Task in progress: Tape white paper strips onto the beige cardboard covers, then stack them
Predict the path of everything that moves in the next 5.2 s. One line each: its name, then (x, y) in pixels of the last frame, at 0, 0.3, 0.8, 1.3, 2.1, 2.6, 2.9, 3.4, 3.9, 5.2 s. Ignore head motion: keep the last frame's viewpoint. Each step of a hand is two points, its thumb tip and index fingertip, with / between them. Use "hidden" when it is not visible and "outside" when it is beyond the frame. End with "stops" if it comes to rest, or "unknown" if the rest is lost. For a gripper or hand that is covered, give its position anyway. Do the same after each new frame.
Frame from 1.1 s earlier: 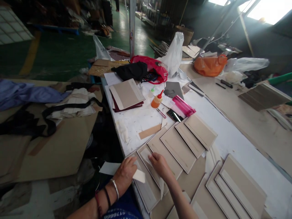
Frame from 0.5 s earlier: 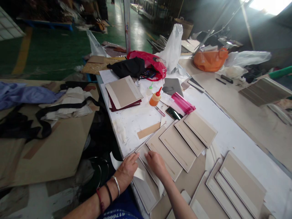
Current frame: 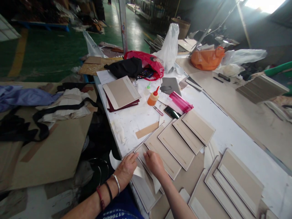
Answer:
bundle of white paper strips: (125, 167) (125, 167) (122, 165) (118, 165) (120, 165) (118, 164) (120, 164) (116, 164) (140, 181) (130, 161)
left hand: (130, 164)/(136, 166) (131, 163)/(136, 164) (132, 162)/(135, 165) (131, 162)/(135, 165) (132, 162)/(135, 165) (133, 162)/(135, 164) (133, 162)/(135, 164) (131, 162)/(135, 165) (155, 191)/(146, 193) (135, 163)/(135, 166)
right hand: (145, 153)/(146, 159) (145, 154)/(145, 158) (161, 178)/(164, 184) (161, 180)/(163, 184) (161, 179)/(163, 182) (161, 179)/(165, 181) (161, 185)/(164, 177) (146, 190)/(158, 179) (151, 182)/(150, 182) (160, 150)/(158, 157)

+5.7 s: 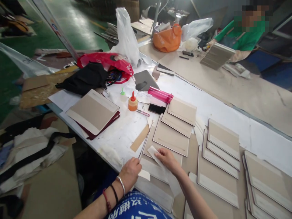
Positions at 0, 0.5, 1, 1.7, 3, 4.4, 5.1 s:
bundle of white paper strips: (139, 173) (140, 170) (141, 169) (143, 167) (143, 166) (142, 166) (151, 166)
white paper strip: (166, 172) (159, 159) (158, 156) (160, 157) stops
left hand: (136, 168)/(138, 171) (140, 161)/(140, 164) (140, 160)/(140, 163) (141, 159)/(142, 162) (139, 158)/(142, 161) (140, 159)/(142, 162) (165, 166)/(159, 173)
right hand: (155, 153)/(158, 157) (153, 149)/(157, 152) (153, 150)/(156, 153) (152, 150)/(154, 153) unknown

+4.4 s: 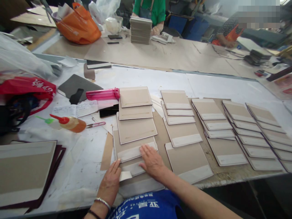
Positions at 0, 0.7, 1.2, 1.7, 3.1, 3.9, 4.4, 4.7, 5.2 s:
bundle of white paper strips: (122, 176) (122, 175) (121, 167) (130, 171) (113, 160) (123, 155) (123, 156) (125, 156) (117, 149)
left hand: (115, 173)/(121, 172) (133, 165)/(134, 173) (130, 156)/(130, 160) (132, 170)/(135, 170) (118, 153)/(124, 153) (117, 152)/(123, 155) (116, 154)/(123, 155) (116, 154)/(124, 155) (123, 149)/(124, 154)
right hand: (141, 162)/(143, 149) (129, 161)/(132, 162) (128, 155)/(132, 163) unknown

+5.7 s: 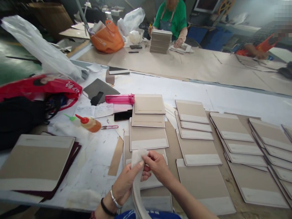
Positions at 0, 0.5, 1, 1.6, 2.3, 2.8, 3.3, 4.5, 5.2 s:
bundle of white paper strips: (136, 176) (135, 168) (139, 156) (124, 140) (125, 137) (126, 136) (130, 136) (133, 135) (134, 135)
white paper strip: hidden hidden (157, 139) (145, 125) (146, 126) (146, 126) (145, 124) stops
left hand: (146, 162)/(148, 165) (143, 153)/(140, 152) (142, 158)/(144, 159) (129, 134)/(133, 135) stops
right hand: (143, 157)/(146, 163) (143, 150)/(146, 157) (149, 124)/(152, 129) (137, 120)/(141, 122) (136, 120)/(139, 122) (136, 121)/(138, 122) (136, 123)/(140, 120) (158, 123)/(161, 122) (159, 133)/(163, 126)

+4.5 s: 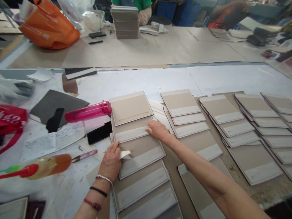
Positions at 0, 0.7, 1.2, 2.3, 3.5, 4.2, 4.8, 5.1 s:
bundle of white paper strips: (120, 156) (121, 156) (118, 163) (123, 151) (137, 166) (136, 158) (121, 137) (121, 135)
white paper strip: hidden hidden hidden hidden hidden (145, 123) (132, 118) (131, 118)
left hand: (114, 155)/(121, 154) (112, 156)/(120, 154) (119, 160)/(124, 156) (117, 152)/(125, 149) (146, 164)/(145, 172) (138, 158)/(140, 163) (112, 140)/(120, 136) (112, 137)/(120, 134)
right hand: (147, 129)/(150, 126) (151, 141)/(154, 130) (155, 133)/(151, 132) (155, 135)/(152, 129) (142, 158)/(144, 165) (137, 115)/(142, 120) (121, 118)/(128, 116) (121, 119)/(127, 117)

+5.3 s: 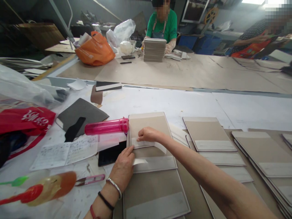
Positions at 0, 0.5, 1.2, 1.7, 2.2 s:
right hand: (138, 141)/(144, 141) (139, 141)/(143, 142) (156, 144)/(159, 143) (165, 138)/(169, 139) (165, 138)/(168, 139)

